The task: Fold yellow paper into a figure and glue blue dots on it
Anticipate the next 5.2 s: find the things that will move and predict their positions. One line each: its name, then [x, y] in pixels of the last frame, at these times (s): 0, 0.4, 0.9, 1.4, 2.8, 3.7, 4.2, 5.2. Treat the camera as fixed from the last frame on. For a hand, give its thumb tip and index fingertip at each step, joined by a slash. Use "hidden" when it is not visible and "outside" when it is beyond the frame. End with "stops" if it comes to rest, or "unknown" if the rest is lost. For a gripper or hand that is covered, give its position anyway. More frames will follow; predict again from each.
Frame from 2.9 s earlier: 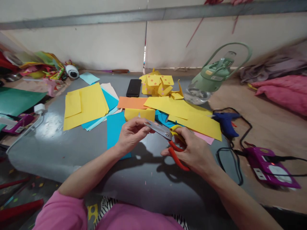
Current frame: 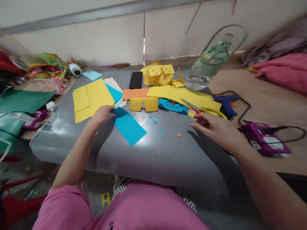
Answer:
folded yellow paper with a notch: [143, 103] [143, 103] [149, 109] [149, 107] [148, 107] [148, 109] [149, 107] [151, 109]
blue hot glue gun: [225, 103] [225, 103] [225, 103] [249, 89] [165, 108] [162, 110] [158, 111] [156, 113]
blue paper rectangle: [129, 125] [120, 121] stops
left hand: [116, 114]/[115, 115] [128, 103]/[128, 99] [138, 107]/[137, 101] [137, 107]/[138, 102] [141, 109]/[140, 101] [142, 107]/[141, 109] [140, 106]/[141, 106] [143, 111]/[143, 109]
right hand: [192, 124]/[193, 120] [245, 119]/[236, 119] unknown

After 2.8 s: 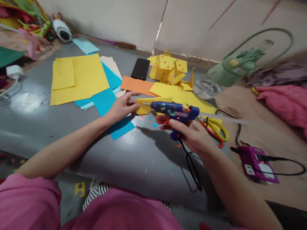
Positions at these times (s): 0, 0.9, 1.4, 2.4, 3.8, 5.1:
blue hot glue gun: [177, 112] [171, 113] [167, 114] [161, 115] [161, 115] [195, 116]
left hand: [141, 104]/[141, 95] [143, 103]/[141, 104] [141, 101]/[142, 101] [142, 108]/[143, 105] [143, 108]/[143, 105] [135, 98]/[134, 96]
right hand: [169, 119]/[162, 119] [160, 119]/[156, 125] [156, 122]/[153, 125] [149, 120]/[152, 126] [148, 121]/[155, 127] [192, 124]/[200, 126]

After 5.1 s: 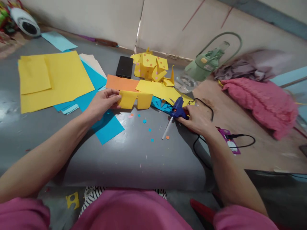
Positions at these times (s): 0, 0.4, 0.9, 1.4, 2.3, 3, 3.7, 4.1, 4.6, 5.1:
folded yellow paper with a notch: [136, 100] [136, 102] [137, 102] [136, 101] [134, 91] [136, 95] [128, 96] [128, 95] [129, 93] [132, 91]
blue hot glue gun: [178, 109] [181, 104] [180, 96] [182, 105] stops
small blue paper dot: [139, 116] [139, 116] [139, 116] [139, 116] [139, 116] [132, 105] [124, 92] [123, 90] stops
left hand: [122, 97]/[121, 95] [123, 98]/[121, 96] [123, 98]/[120, 97] [121, 97]/[120, 95] [120, 90]/[117, 89] [122, 93]/[121, 93] stops
right hand: [176, 116]/[182, 117] [182, 114]/[183, 108] [178, 105]/[179, 100] [186, 111]/[185, 103] [146, 114]/[145, 115] [141, 115]/[140, 117] [124, 90]/[128, 87] [123, 88]/[132, 87] [123, 87]/[134, 90] [130, 97]/[123, 90]

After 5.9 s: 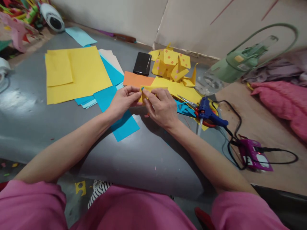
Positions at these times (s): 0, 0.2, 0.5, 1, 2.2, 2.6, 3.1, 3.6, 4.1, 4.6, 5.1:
folded yellow paper with a notch: [152, 91] [152, 91] [152, 92] [151, 92] [153, 93] [153, 96] stops
blue hot glue gun: [206, 110] [206, 110] [206, 110] [206, 110] [206, 110] [206, 110] [206, 110] [213, 108] [169, 107] [166, 108] [165, 108]
right hand: [146, 99]/[142, 89] [144, 99]/[142, 89] [144, 99]/[141, 90] [152, 96]/[147, 88] [179, 115]/[180, 121] [175, 125]/[173, 125] [187, 125]/[183, 123] [212, 116]/[215, 112] [161, 115]/[160, 119] [158, 114]/[158, 119] [158, 115]/[160, 122]

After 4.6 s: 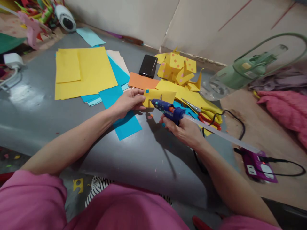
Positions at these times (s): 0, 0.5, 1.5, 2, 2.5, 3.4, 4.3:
blue hot glue gun: [169, 111] [169, 111] [168, 110] [195, 105] [200, 110] [209, 119] [209, 119]
small blue paper dot: [170, 146] [170, 146] [170, 146] [170, 146] [170, 146] [170, 146] [152, 100]
right hand: [162, 116]/[161, 121] [162, 117]/[163, 124] [162, 116]/[164, 124] [184, 113]/[191, 114] unknown

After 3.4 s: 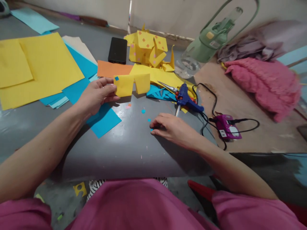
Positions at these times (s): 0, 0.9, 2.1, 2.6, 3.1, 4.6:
blue hot glue gun: [185, 97] [185, 97] [185, 97] [185, 97] [185, 97] [203, 79]
small blue paper dot: [152, 130] [124, 87] hidden [123, 86] [121, 85] [116, 85]
right hand: [152, 131]/[152, 130] [123, 88]/[130, 81] [132, 93]/[123, 88] [130, 95]/[122, 87] [131, 93]/[121, 85] [185, 92]/[179, 92]

